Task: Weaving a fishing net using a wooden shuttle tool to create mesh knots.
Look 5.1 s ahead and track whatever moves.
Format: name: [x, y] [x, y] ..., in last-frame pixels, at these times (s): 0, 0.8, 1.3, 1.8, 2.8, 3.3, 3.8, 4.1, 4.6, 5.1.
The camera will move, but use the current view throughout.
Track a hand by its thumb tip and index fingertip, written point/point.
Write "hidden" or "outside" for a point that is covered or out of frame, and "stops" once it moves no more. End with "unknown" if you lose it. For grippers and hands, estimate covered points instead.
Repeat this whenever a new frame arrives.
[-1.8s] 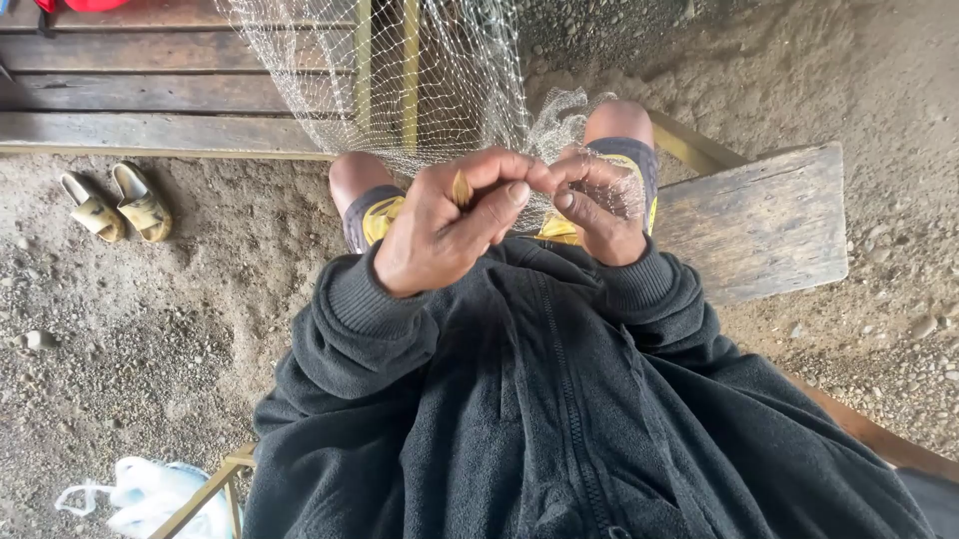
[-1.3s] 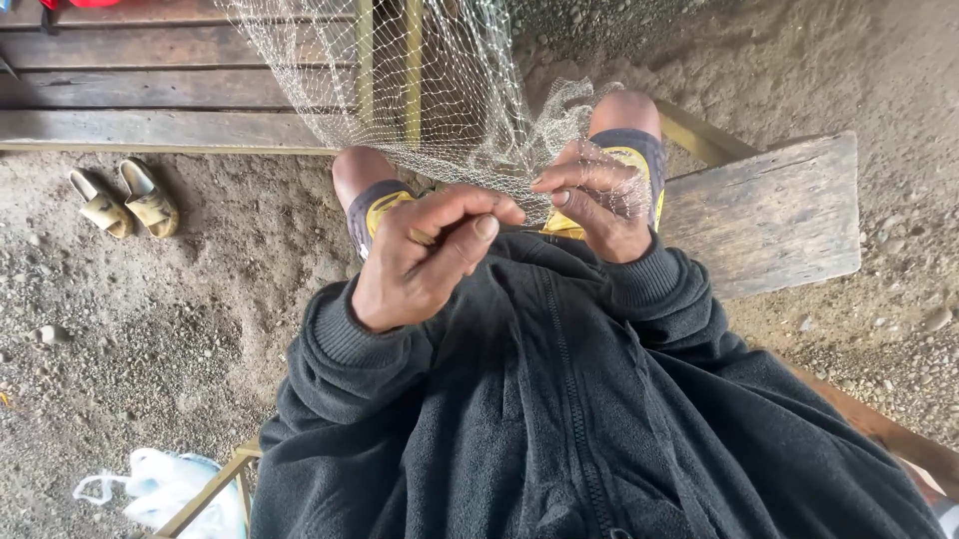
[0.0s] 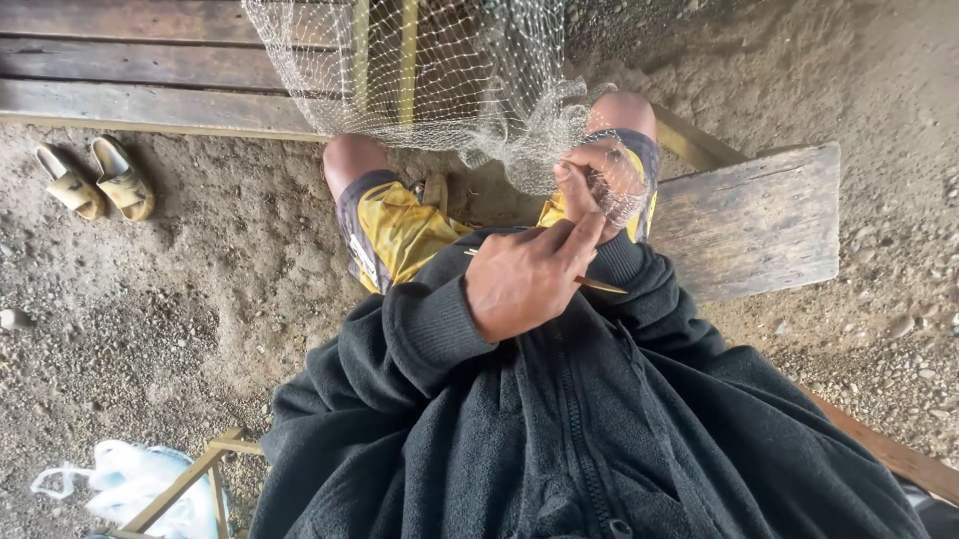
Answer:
wooden netting shuttle: [542, 271] [552, 221] [528, 172] [514, 164] [515, 272] [643, 354] [652, 320] [666, 315] [584, 247] [517, 210]
left hand: [584, 252]/[608, 209] [596, 235]/[596, 167] [543, 175]/[549, 164] [544, 163]/[557, 147] [526, 310]/[545, 296] [666, 364]/[680, 402] [681, 328]/[692, 355] [696, 333]/[701, 338] [616, 248]/[630, 254] [535, 216]/[561, 199]
right hand: [556, 161]/[564, 149] [607, 144]/[587, 135] [608, 141]/[589, 132] [602, 137]/[572, 135] [572, 166]/[569, 146] [557, 155]/[560, 146] [558, 152]/[569, 144] [551, 140]/[559, 142] [615, 127]/[588, 108] [625, 131]/[612, 119]

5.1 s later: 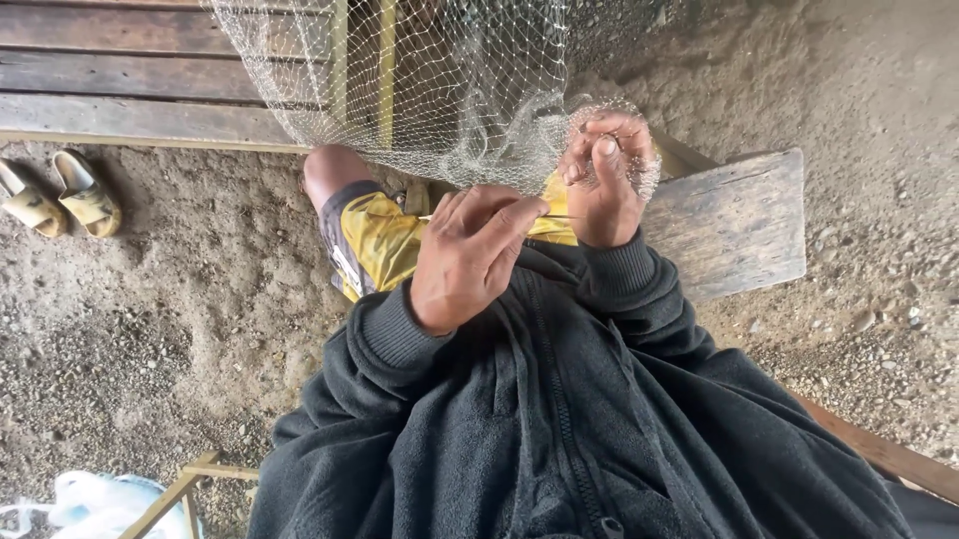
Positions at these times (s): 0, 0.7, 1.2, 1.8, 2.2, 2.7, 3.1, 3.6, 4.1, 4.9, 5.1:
wooden netting shuttle: [502, 217] [488, 245] [510, 289] [573, 298] [499, 254] [442, 148] [473, 130] [441, 141] [459, 159] [523, 129] [616, 220]
white mesh fishing net: [442, 96] [411, 108] [391, 101] [398, 93] [407, 93] [422, 78] [427, 68] [435, 78] [432, 81] [439, 63] [427, 82]
left hand: [520, 222]/[545, 205] [512, 256]/[527, 238] [529, 303]/[550, 291] [586, 311]/[614, 309] [517, 264]/[535, 251] [468, 128]/[485, 115] [487, 112]/[511, 102] [451, 136]/[462, 112] [478, 148]/[486, 133] [595, 139]/[613, 132] [669, 267]/[661, 269]
right hand: [603, 139]/[590, 128] [568, 154]/[523, 127] [550, 119]/[537, 101] [583, 97]/[553, 44] [566, 88]/[566, 93] [590, 108]/[584, 106] [592, 118]/[592, 113] [620, 95]/[616, 97] [614, 95]/[608, 99] [581, 138]/[585, 135] [575, 148]/[583, 115]

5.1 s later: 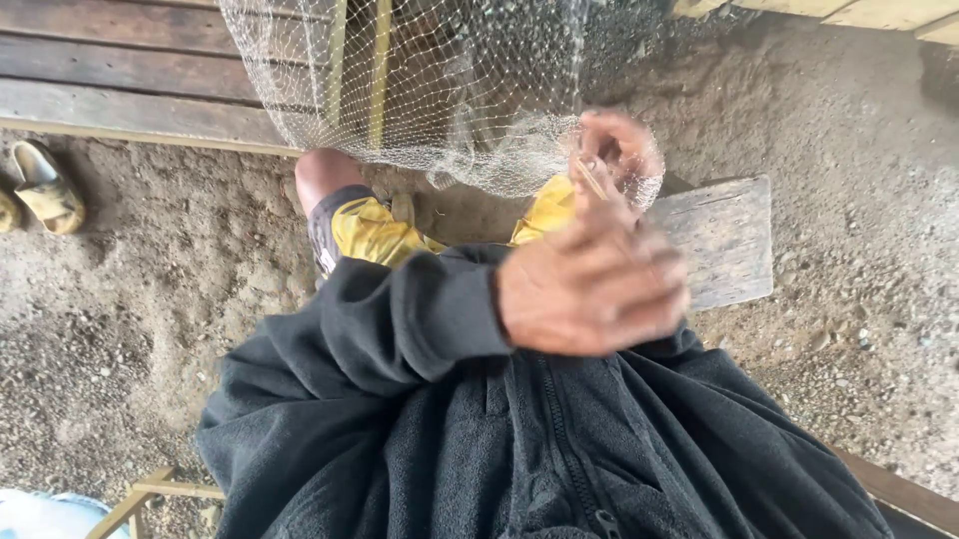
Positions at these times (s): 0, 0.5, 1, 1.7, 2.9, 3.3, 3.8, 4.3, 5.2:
wooden netting shuttle: [626, 232] [578, 235] [525, 168] [628, 281] [670, 286] [669, 291] [670, 303] [669, 286] [515, 163]
white mesh fishing net: [447, 93] [450, 93] [450, 93] [446, 95] [460, 107] [462, 108] [462, 109] [456, 109] [456, 96]
left hand: [676, 278]/[668, 280] [607, 237]/[608, 255] [530, 168]/[544, 152] [649, 305]/[663, 308] [698, 312]/[716, 313] [692, 314]/[714, 308] [690, 314]/[714, 308] [693, 295]/[713, 290] [525, 155]/[550, 149]
right hand: [585, 164]/[594, 134] [625, 148]/[598, 119] [628, 140]/[598, 112] [595, 157]/[565, 135] [557, 170]/[566, 167] [600, 188]/[596, 177] [695, 251]/[688, 226] [660, 270]/[681, 250] [580, 159]/[585, 166]

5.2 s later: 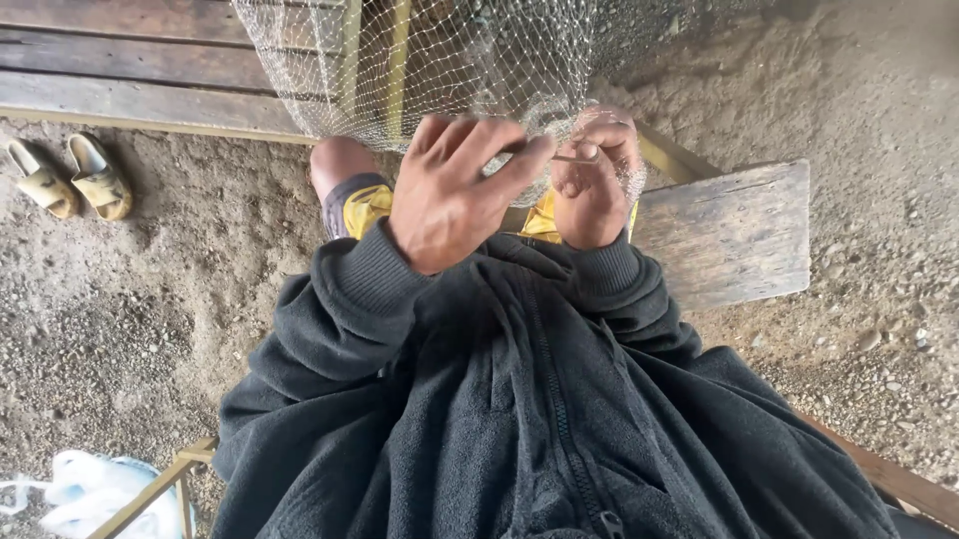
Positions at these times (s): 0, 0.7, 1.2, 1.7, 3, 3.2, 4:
wooden netting shuttle: [509, 150] [490, 132] [534, 146] [645, 314] [668, 336] [663, 314] [504, 202]
left hand: [520, 142]/[544, 135] [510, 129]/[516, 124] [573, 165]/[591, 131] [688, 356]/[677, 350] [707, 371]/[700, 372] [707, 348]/[691, 340] [522, 203]/[550, 182]
right hand: [583, 145]/[588, 153] [584, 149]/[585, 162] [580, 162]/[563, 155] [562, 151]/[575, 168] [563, 159]/[572, 157] [600, 151]/[583, 141] [611, 150]/[615, 133]

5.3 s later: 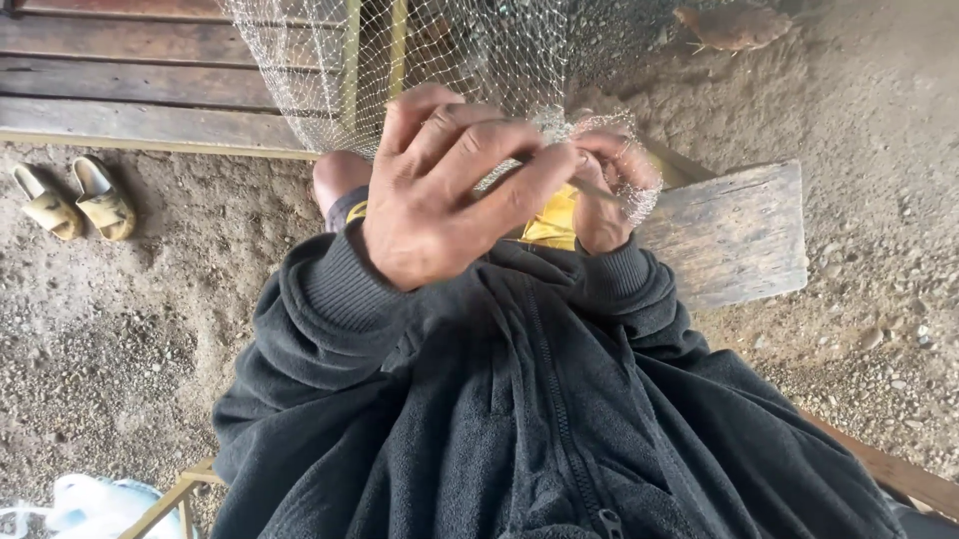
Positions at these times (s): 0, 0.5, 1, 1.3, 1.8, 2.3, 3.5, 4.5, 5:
wooden netting shuttle: [502, 162] [499, 153] [533, 171] [495, 194] [434, 236] [401, 303] [464, 256] [578, 310] [505, 195]
white mesh fishing net: [442, 75] [444, 93] [435, 91] [438, 90] [441, 99] [443, 112] stops
left hand: [562, 153]/[557, 144] [495, 143]/[514, 135] [561, 175]/[580, 156] [564, 207]/[561, 196] [471, 192]/[503, 210] [444, 284]/[462, 274] [479, 256]/[487, 245] [612, 324]/[630, 319] [513, 193]/[526, 180]
right hand: [615, 211]/[610, 216] [586, 152]/[589, 157] [582, 171]/[572, 157] [583, 204]/[561, 166] [551, 176]/[561, 169] [539, 184]/[551, 183] [529, 186]/[530, 185] [579, 171]/[571, 162] [592, 173]/[567, 160]

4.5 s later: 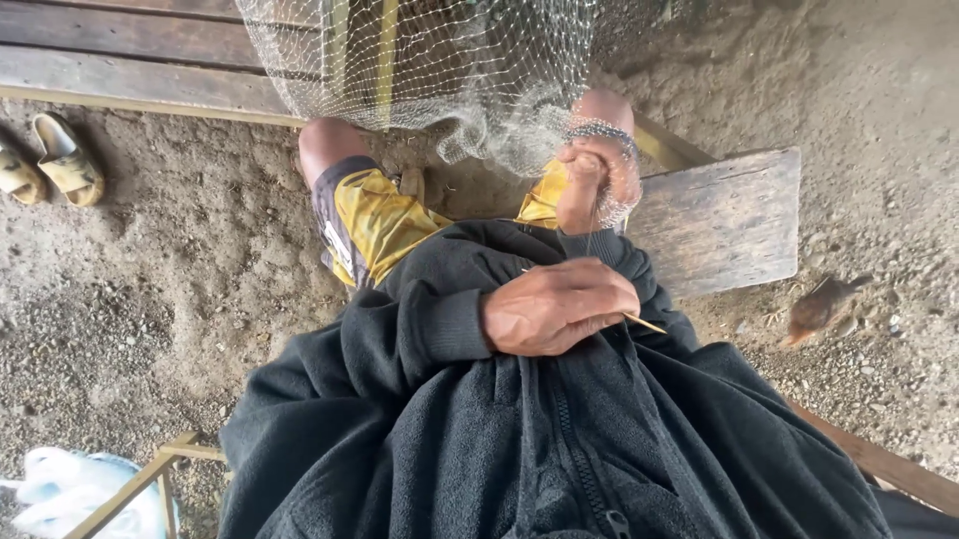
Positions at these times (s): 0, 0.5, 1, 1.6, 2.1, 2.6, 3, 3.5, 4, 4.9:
wooden netting shuttle: [584, 296] [513, 173] [514, 165] [588, 270] [523, 289] [478, 286] [485, 250] [262, 294] [497, 204] [527, 193]
left hand: [619, 311]/[638, 306] [521, 172]/[536, 159] [556, 174]/[567, 144] [608, 293]/[623, 306] [536, 336]/[562, 325] [500, 308]/[499, 311] [483, 249]/[502, 221] [285, 269]/[316, 206] [489, 197]/[525, 198] [521, 211]/[526, 212]
right hand: [584, 150]/[575, 140] [604, 153]/[577, 139] [587, 139]/[558, 135] [553, 190]/[561, 149] [552, 160]/[565, 135] [561, 151]/[562, 150] [580, 112]/[581, 111] [626, 115]/[629, 111] [663, 116]/[662, 116] [630, 132]/[591, 115]

